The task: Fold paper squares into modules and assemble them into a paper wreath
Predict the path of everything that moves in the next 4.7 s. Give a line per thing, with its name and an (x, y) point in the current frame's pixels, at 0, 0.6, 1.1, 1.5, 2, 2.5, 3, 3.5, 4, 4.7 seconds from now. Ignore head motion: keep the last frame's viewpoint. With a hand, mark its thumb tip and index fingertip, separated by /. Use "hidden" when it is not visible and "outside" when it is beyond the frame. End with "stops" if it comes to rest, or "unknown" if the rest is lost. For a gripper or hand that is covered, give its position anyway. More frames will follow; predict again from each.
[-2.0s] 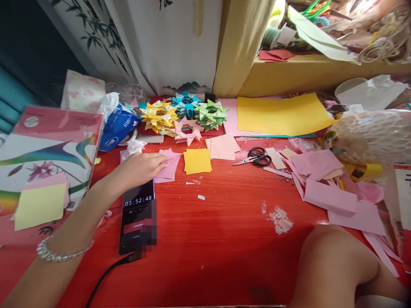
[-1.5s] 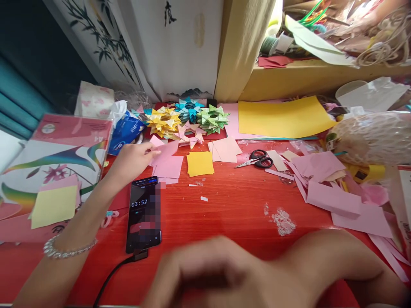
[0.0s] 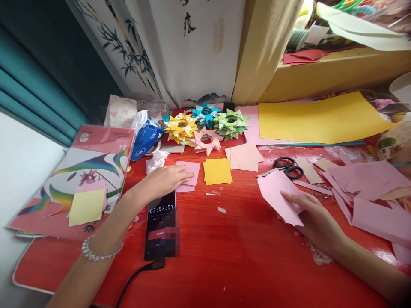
stack of pink paper squares: (281, 196) (277, 197) (273, 200) (263, 208) (263, 208) (264, 207) (263, 205) (263, 202) (266, 190) (268, 188)
left hand: (184, 177)/(194, 175) (184, 181)/(195, 179) (180, 173)/(183, 175) (181, 174)/(184, 174) (182, 174)/(184, 179) (183, 166)/(181, 171) (186, 170)/(182, 176) (183, 158)/(181, 162) (281, 229)/(266, 210) (256, 186)/(252, 184)
right hand: (280, 192)/(279, 195) (275, 195)/(275, 199) (276, 199)/(271, 194) (270, 208)/(260, 197) (270, 207)/(258, 193) (275, 203)/(262, 189) (274, 203)/(262, 192) (276, 199)/(264, 189) (281, 192)/(269, 177) (291, 194)/(278, 186)

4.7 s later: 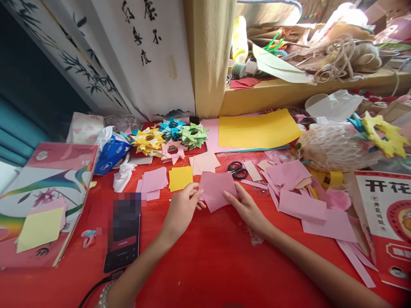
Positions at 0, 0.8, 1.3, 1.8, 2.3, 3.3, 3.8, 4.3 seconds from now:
stack of pink paper squares: (217, 189) (233, 176) (235, 179) (236, 181) (219, 203) stops
left hand: (203, 189)/(204, 187) (226, 175)/(225, 171) (226, 181)/(230, 168) (225, 181)/(232, 174) (207, 170)/(209, 167) (202, 167)/(206, 163) stops
right hand: (226, 192)/(220, 187) (240, 181)/(238, 171) (242, 182)/(241, 173) (240, 182)/(237, 179) (229, 201)/(220, 182) (219, 158)/(217, 156) (217, 161)/(215, 156) (212, 164)/(211, 153)

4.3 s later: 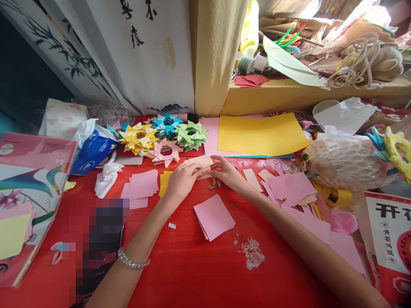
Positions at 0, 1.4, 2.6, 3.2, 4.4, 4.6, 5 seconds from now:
stack of peach paper squares: (202, 166) (203, 170) (240, 139) (249, 138) (226, 151) (224, 156) (234, 156)
left hand: (201, 171)/(204, 169) (199, 173)/(206, 169) (201, 181)/(199, 169) (200, 180)/(202, 170) (201, 165)/(202, 169) (219, 181)/(226, 175) (212, 168)/(226, 154)
right hand: (210, 171)/(209, 158) (213, 159)/(210, 157) (247, 139)/(244, 136) (252, 137)/(251, 136) (236, 152)/(234, 156) (233, 154)/(229, 155) (247, 151)/(243, 148)

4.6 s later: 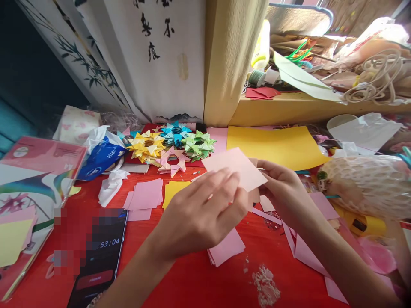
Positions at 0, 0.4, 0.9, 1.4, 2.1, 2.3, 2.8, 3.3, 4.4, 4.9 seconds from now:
stack of pink paper squares: (227, 246) (227, 246) (227, 246) (227, 246) (227, 246) (227, 246) (227, 246) (232, 274) (231, 283) (231, 267)
stack of peach paper squares: (238, 173) (251, 174) (252, 181) (231, 225) (226, 228) (225, 230) (227, 239) (225, 241) (224, 248) (223, 240)
left hand: (233, 202)/(241, 195) (226, 188)/(243, 174) (246, 195)/(247, 176) (217, 233)/(217, 222) (221, 237)/(217, 204) (217, 238)/(226, 215) (216, 247)/(232, 224) (224, 257)/(216, 226) (216, 254)/(232, 231) (220, 239)/(216, 205)
right hand: (247, 171)/(242, 171) (265, 170)/(260, 166) (257, 184)/(262, 176) (246, 232)/(248, 210) (240, 236)/(241, 211) (241, 237)/(242, 210) (244, 241)/(240, 223) (239, 244)/(231, 236) (236, 246)/(235, 227) (240, 246)/(235, 226)

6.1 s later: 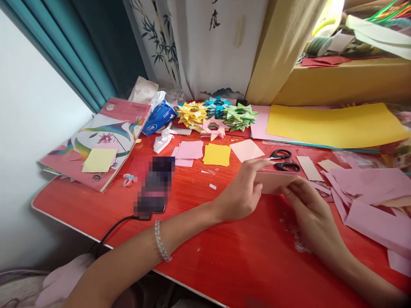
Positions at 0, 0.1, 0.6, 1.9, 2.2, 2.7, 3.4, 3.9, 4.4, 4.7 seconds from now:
stack of pink paper squares: (273, 181) (272, 181) (273, 185) (299, 170) (303, 172) (304, 172) (307, 173) (304, 174) (298, 175) (298, 176)
stack of peach paper squares: (273, 182) (272, 182) (270, 186) (266, 178) (266, 175) (264, 175) (260, 168) (261, 170) (256, 165) (258, 166)
left hand: (262, 184)/(278, 164) (260, 183)/(273, 162) (265, 182)/(267, 163) (264, 178)/(256, 167) (263, 174)/(256, 164) (264, 178)/(254, 168) (252, 167)/(246, 160) (259, 170)/(251, 162) (253, 166)/(245, 157) (254, 166)/(247, 157)
right hand: (284, 188)/(278, 179) (283, 187)/(277, 179) (286, 187)/(280, 180) (285, 185)/(277, 171) (289, 182)/(276, 173) (288, 183)/(277, 170) (292, 182)/(283, 171) (288, 183)/(278, 172) (296, 177)/(283, 167) (299, 180)/(314, 150)

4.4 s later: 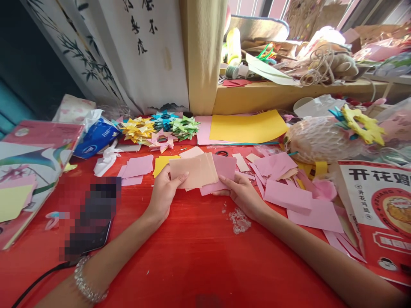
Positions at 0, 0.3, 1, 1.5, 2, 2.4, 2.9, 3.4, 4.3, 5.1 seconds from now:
stack of pink paper squares: (221, 173) (223, 174) (220, 175) (220, 175) (220, 175) (220, 175) (220, 175) (220, 175) (209, 171) (216, 173)
stack of peach paper squares: (193, 171) (195, 172) (201, 176) (200, 176) (201, 174) (201, 176) (200, 176) (203, 190) (204, 194) (214, 181)
left hand: (189, 173)/(185, 166) (190, 173)/(186, 165) (196, 177)/(194, 167) (193, 175)/(192, 169) (188, 171)/(192, 176) (188, 171)/(193, 172) (188, 173)/(193, 170) (197, 182)/(187, 162) (198, 190)/(197, 168) (202, 191)/(204, 170)
right hand: (221, 175)/(213, 169) (223, 177)/(231, 151) (220, 177)/(221, 186) (222, 174)/(217, 183) (221, 175)/(217, 183) (220, 177)/(215, 183) (218, 179)/(212, 181) (213, 186)/(206, 185) (214, 194)/(219, 169) (221, 183)/(229, 156)

